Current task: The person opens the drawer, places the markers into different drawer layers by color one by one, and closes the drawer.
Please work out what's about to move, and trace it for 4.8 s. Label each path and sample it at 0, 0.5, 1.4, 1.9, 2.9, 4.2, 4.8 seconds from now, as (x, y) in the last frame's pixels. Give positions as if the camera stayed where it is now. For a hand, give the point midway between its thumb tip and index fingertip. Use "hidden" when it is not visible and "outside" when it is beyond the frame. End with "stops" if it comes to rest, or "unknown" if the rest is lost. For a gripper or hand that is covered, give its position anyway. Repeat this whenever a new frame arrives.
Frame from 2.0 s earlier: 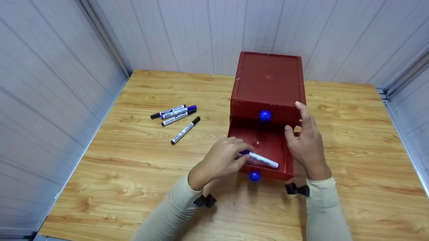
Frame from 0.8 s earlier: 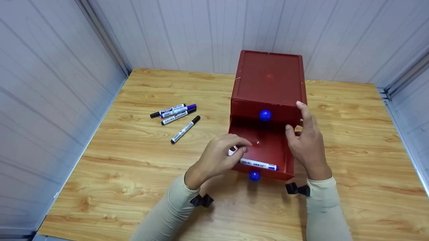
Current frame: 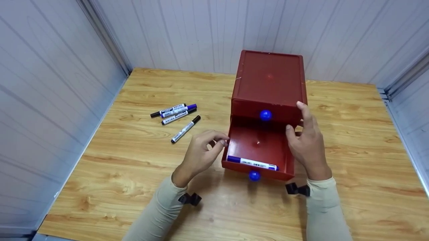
white marker with black cap: (178, 116) (178, 116) (178, 116) (178, 116) (178, 116) (183, 119) (185, 123)
left hand: (224, 139) (213, 134) (185, 126) (179, 125) (174, 123) (172, 118) (172, 123)

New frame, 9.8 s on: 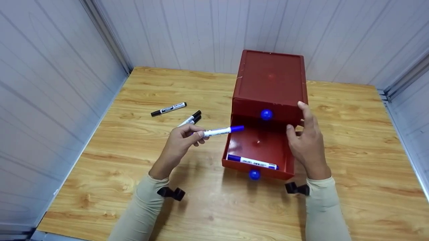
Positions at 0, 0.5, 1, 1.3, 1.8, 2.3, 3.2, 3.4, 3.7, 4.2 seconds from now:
white marker with blue cap: (221, 132) (226, 135) (236, 136) (241, 137) (243, 136) (246, 139) (246, 140) (246, 141) (248, 145) (250, 147)
left hand: (202, 131) (211, 134) (222, 135) (227, 135) (235, 135) (237, 139) (236, 140) stops

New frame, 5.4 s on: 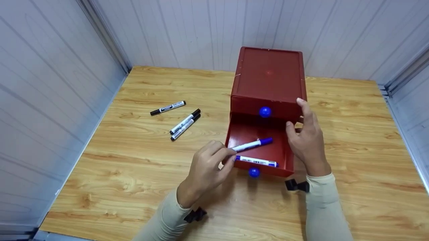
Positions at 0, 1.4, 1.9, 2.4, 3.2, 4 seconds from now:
lower red drawer with blue knob: (259, 148) (259, 147) (260, 147) (259, 146) (260, 142) (261, 138)
left hand: (233, 154) (253, 174) (255, 173) (254, 169) (255, 162) (257, 154)

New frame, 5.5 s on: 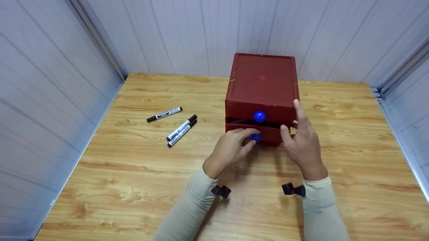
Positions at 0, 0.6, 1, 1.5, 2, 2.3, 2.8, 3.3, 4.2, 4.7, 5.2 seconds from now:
upper red drawer with blue knob: (260, 112) (260, 112) (260, 112) (260, 112) (261, 113) (262, 114) (261, 119) (261, 124) (261, 131) (260, 133) (259, 135)
left hand: (256, 136) (255, 131) (255, 128) (254, 128) (261, 120) (261, 121) (259, 129) (257, 139) (256, 153) (255, 158) (254, 161)

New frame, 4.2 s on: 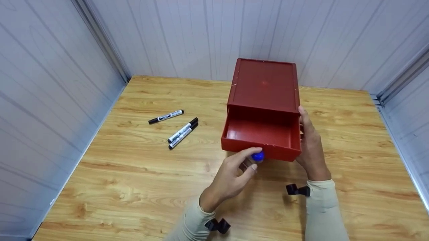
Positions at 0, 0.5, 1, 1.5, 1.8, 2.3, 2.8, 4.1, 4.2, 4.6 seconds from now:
upper red drawer with blue knob: (261, 135) (261, 137) (260, 139) (260, 140) (260, 140) stops
left hand: (257, 157) (255, 161) (254, 165) (254, 167) (253, 169) (252, 171) (251, 175) (213, 167) (212, 166) (209, 163)

